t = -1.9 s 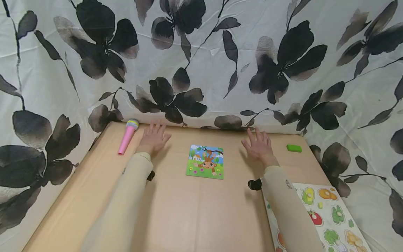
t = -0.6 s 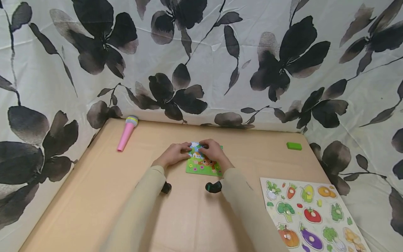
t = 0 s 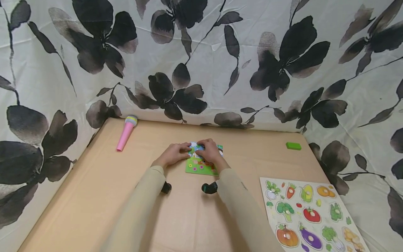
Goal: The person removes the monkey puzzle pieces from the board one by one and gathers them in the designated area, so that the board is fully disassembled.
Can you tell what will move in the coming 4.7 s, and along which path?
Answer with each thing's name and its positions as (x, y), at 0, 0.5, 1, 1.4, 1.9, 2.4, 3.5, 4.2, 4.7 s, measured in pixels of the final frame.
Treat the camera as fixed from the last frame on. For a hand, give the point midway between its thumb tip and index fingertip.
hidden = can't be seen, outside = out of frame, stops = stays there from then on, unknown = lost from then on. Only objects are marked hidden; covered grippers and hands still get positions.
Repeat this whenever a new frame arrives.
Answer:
blue puzzle piece with green leaves: (197, 148) (198, 148) (198, 148) (197, 148) (197, 148) (198, 146) (232, 140) stops
right hand: (195, 148) (195, 147) (194, 147) (194, 148) (194, 149) (195, 144) (233, 140) stops

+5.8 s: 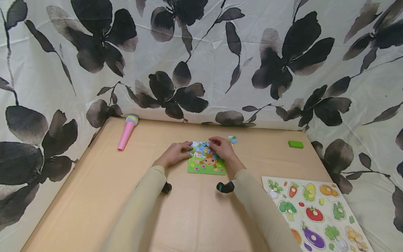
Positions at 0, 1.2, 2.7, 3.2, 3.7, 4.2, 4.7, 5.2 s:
blue puzzle piece with monkey tail: (207, 148) (206, 147) (205, 147) (206, 147) (206, 147) (207, 147) (211, 142) (235, 134)
right hand: (208, 142) (201, 150) (201, 149) (204, 147) (204, 146) (205, 146) (210, 140) (237, 134)

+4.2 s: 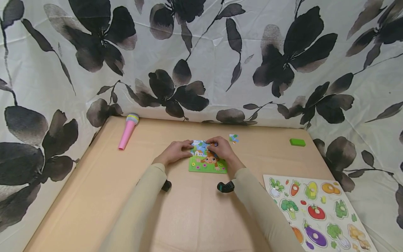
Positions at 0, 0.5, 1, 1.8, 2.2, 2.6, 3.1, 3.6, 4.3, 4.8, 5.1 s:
blue puzzle piece with monkey tail: (208, 146) (211, 141) (236, 133) (245, 139) stops
right hand: (205, 145) (211, 139) (238, 132) (248, 139) (247, 140) (247, 140) (235, 139) (217, 145) (214, 151) stops

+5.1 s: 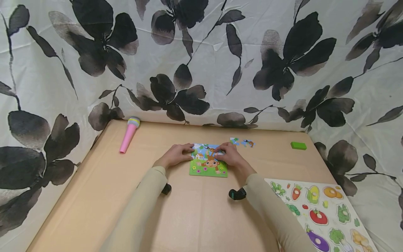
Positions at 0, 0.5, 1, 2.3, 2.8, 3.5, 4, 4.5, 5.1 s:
blue puzzle piece with dark branch: (218, 151) (218, 151) (218, 152) (220, 149) (248, 140) (263, 146) stops
right hand: (214, 155) (214, 155) (213, 154) (215, 149) (244, 137) (265, 145) (264, 145) (264, 146) (262, 142)

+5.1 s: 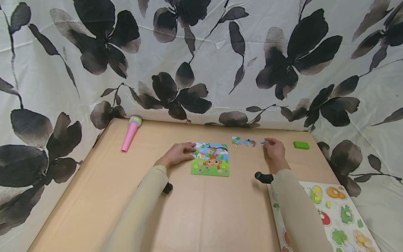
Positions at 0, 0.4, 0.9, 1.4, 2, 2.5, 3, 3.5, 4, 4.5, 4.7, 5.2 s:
right hand: (265, 141) (238, 138) (206, 148) (203, 154) (201, 157) stops

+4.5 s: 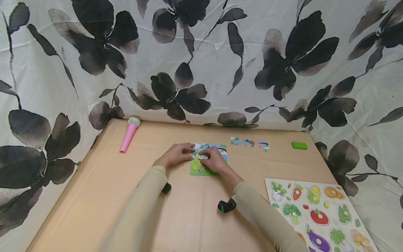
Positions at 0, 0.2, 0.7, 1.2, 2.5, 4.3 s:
puzzle piece with small house: (201, 157) (201, 156) (201, 156) (201, 155) (235, 147) (237, 149)
right hand: (198, 159) (198, 159) (198, 159) (201, 155) (236, 145) (238, 151)

